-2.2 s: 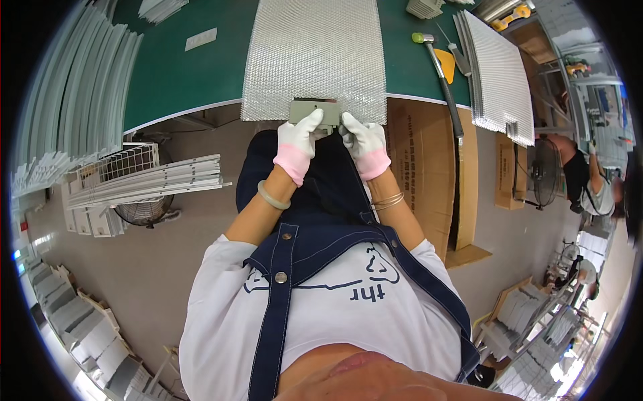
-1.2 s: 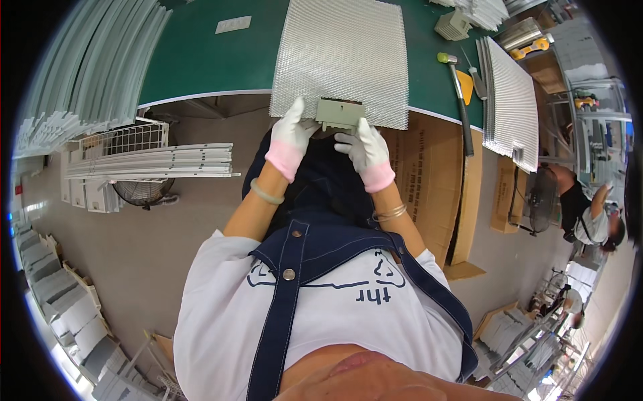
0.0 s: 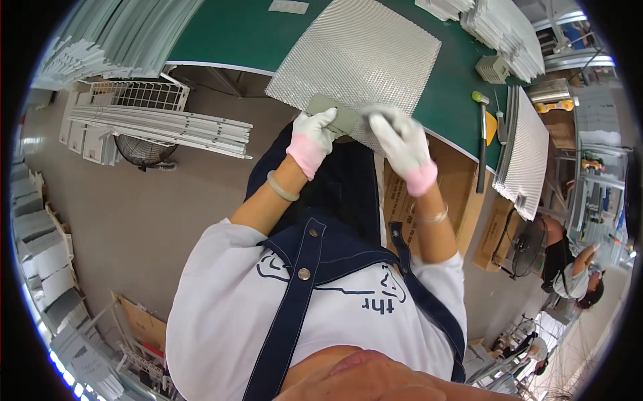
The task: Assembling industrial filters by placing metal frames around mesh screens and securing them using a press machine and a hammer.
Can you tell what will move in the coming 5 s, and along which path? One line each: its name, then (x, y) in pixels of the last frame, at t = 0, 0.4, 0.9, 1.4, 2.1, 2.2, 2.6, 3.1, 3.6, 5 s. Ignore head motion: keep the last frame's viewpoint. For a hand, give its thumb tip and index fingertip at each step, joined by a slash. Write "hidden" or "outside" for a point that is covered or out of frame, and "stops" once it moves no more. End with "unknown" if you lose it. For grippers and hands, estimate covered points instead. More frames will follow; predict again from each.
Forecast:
silver mesh filter sheet: (357, 68) (357, 70) (358, 72) (361, 65) (386, 65) (386, 65) (388, 63) (396, 55) stops
grey plastic latch: (335, 114) (337, 114) (337, 115) (344, 112) (369, 111) (369, 111) (374, 106) (388, 103) stops
bendable metal frame strip: hidden hidden hidden hidden hidden hidden hidden hidden (159, 128) (363, 124)
left hand: (334, 111)/(337, 102) (338, 110)/(336, 100) (341, 104)/(343, 99) (341, 106)/(346, 101) (341, 115)/(356, 130) (320, 112)/(337, 126) (317, 82)/(318, 90) (323, 83)/(325, 90) (246, 134)/(250, 129) (224, 105)/(240, 102)
right hand: (373, 120)/(367, 114) (333, 90)/(326, 63) (334, 91)/(326, 64) (339, 87)/(328, 62) (415, 87)/(418, 63) (432, 96)/(434, 78) (438, 132)/(425, 150) (446, 128)/(430, 134) (404, 147)/(394, 148) (505, 159)/(493, 135)

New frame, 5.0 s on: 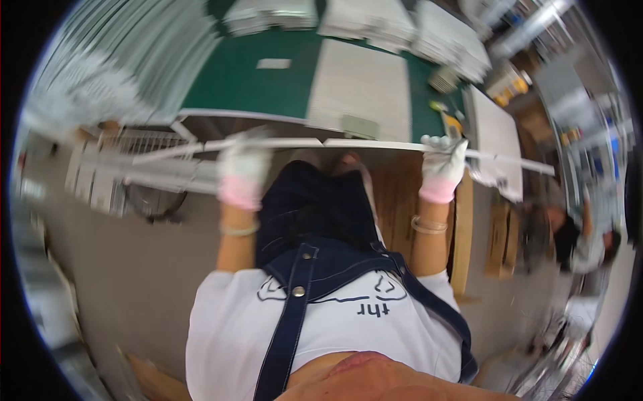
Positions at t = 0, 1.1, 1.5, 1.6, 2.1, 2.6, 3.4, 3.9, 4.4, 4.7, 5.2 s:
silver mesh filter sheet: (362, 88) (362, 88) (362, 88) (362, 88) (369, 95) (371, 99) (375, 102) stops
grey plastic latch: (360, 126) (360, 126) (360, 126) (360, 126) (356, 129) (358, 131) (369, 140) stops
bendable metal frame strip: (347, 143) (407, 208) (405, 222) (405, 225) (400, 222) (399, 226) (402, 223) (408, 222) stops
left hand: (235, 143)/(247, 141) (299, 166)/(293, 160) (395, 157)/(392, 159) (404, 151)/(403, 160) (396, 142)/(398, 145) (400, 146)/(403, 150) (390, 159)/(389, 167) (304, 136)/(308, 135) (303, 135)/(316, 131) (311, 126)/(319, 127) (324, 125)/(320, 133)
right hand: (471, 145)/(456, 130) (437, 108)/(427, 109) (425, 153)/(418, 147) (425, 159)/(419, 152) (414, 159)/(408, 157) (414, 161)/(407, 160) (412, 152)/(409, 159) stops

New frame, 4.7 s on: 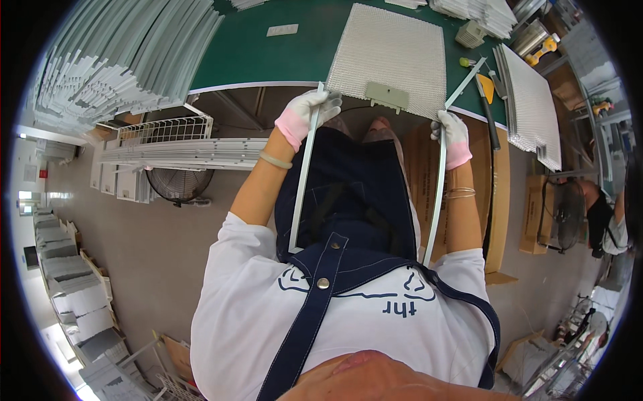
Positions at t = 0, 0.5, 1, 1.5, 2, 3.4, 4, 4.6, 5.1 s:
silver mesh filter sheet: (390, 57) (391, 59) (391, 61) (387, 61) (388, 69) outside outside outside outside
grey plastic latch: (387, 96) (388, 97) (388, 101) (385, 102) (385, 110) (420, 63) outside outside (400, 16)
bendable metal frame strip: (440, 188) (440, 189) (439, 190) (439, 189) (435, 197) (498, 155) (477, 29) (480, 27) (463, 32)
left hand: (323, 91)/(333, 91) (337, 89)/(335, 97) (336, 97)/(336, 101) (338, 92)/(338, 98) (330, 102)/(332, 105) (296, 7)/outside outside outside outside
right hand: (440, 112)/(436, 116) (439, 114)/(437, 117) (439, 115)/(435, 119) (437, 113)/(434, 118) (432, 115)/(436, 120) (517, 58)/(509, 47) outside outside outside

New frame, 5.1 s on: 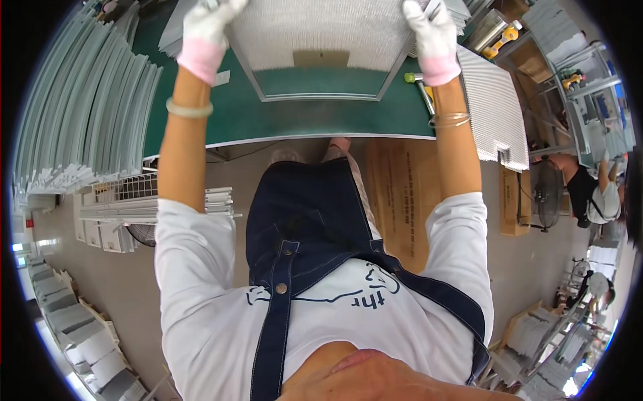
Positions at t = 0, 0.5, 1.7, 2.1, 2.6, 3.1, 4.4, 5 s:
silver mesh filter sheet: (321, 15) (325, 45) (332, 26) (337, 30) (336, 31) (327, 38) (321, 155) (321, 37)
grey plastic latch: (320, 59) (322, 89) (324, 92) (326, 92) (325, 93) (321, 96) stops
bendable metal frame strip: (400, 58) (392, 76) (426, 48) (428, 52) (426, 52) (431, 59) (425, 153) (420, 56)
left hand: (237, 1)/outside (259, 50)/(253, 41) (278, 95)/(279, 86) (279, 101)/(282, 91) (279, 101)/(278, 86) (277, 103)/(274, 90) (254, 160)/(249, 138) (245, 45)/(244, 37)
right hand: (404, 5)/outside (390, 55)/(394, 42) (379, 78)/(380, 74) (380, 79)/(381, 74) (379, 79)/(380, 75) (374, 88)/(374, 80) (395, 129)/(387, 105) (396, 55)/(396, 47)

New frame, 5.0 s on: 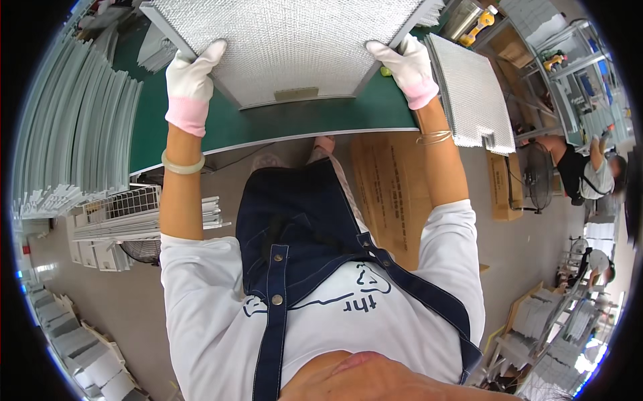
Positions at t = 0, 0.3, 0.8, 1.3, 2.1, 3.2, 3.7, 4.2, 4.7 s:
silver mesh filter sheet: (293, 35) (293, 32) (292, 33) (313, 106) (321, 177) (324, 177) (327, 179) (329, 183) (334, 187)
grey plastic latch: (296, 94) (297, 90) (299, 95) (315, 208) (322, 253) (322, 254) (323, 254) (323, 255) (331, 255)
bendable metal frame strip: (392, 45) (388, 38) (381, 46) (418, 134) (397, 196) (397, 200) (396, 200) (398, 201) (400, 196)
left hand: (219, 49)/(218, 41) (221, 40)/(216, 33) (220, 45)/(218, 37) (211, 52)/(219, 42) (262, 118)/(273, 102) (264, 126)/(258, 110) (262, 133)/(266, 110) (272, 122)/(280, 113) (266, 121)/(277, 117)
right hand: (368, 47)/(369, 39) (366, 39)/(368, 23) outside (430, 41)/(430, 51) (412, 119)/(409, 122) (408, 125)/(407, 128) (408, 122)/(406, 124) (407, 130)/(406, 134) (417, 110)/(410, 91)

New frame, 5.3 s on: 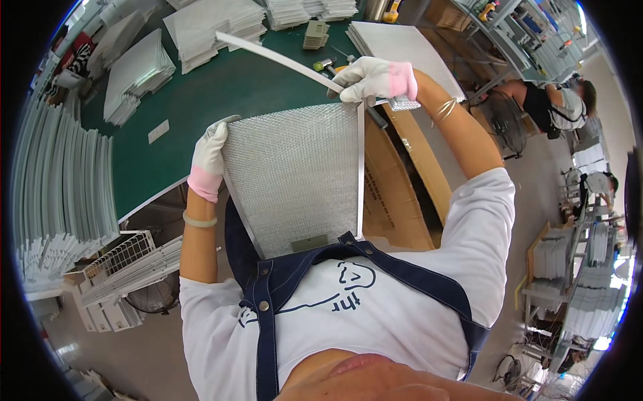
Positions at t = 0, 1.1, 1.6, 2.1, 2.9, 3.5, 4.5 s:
left hand: (222, 125)/(235, 121) (223, 109)/(238, 96) (245, 136)/(228, 111) (242, 136)/(222, 115) (240, 145)/(230, 117) (245, 124)/(243, 103) (243, 137)/(243, 110)
right hand: (342, 101)/(333, 97) (295, 116)/(302, 111) (302, 120)/(312, 117) (302, 119)/(310, 117) (303, 122)/(312, 120) (308, 121)/(314, 116) (280, 128)/(286, 117)

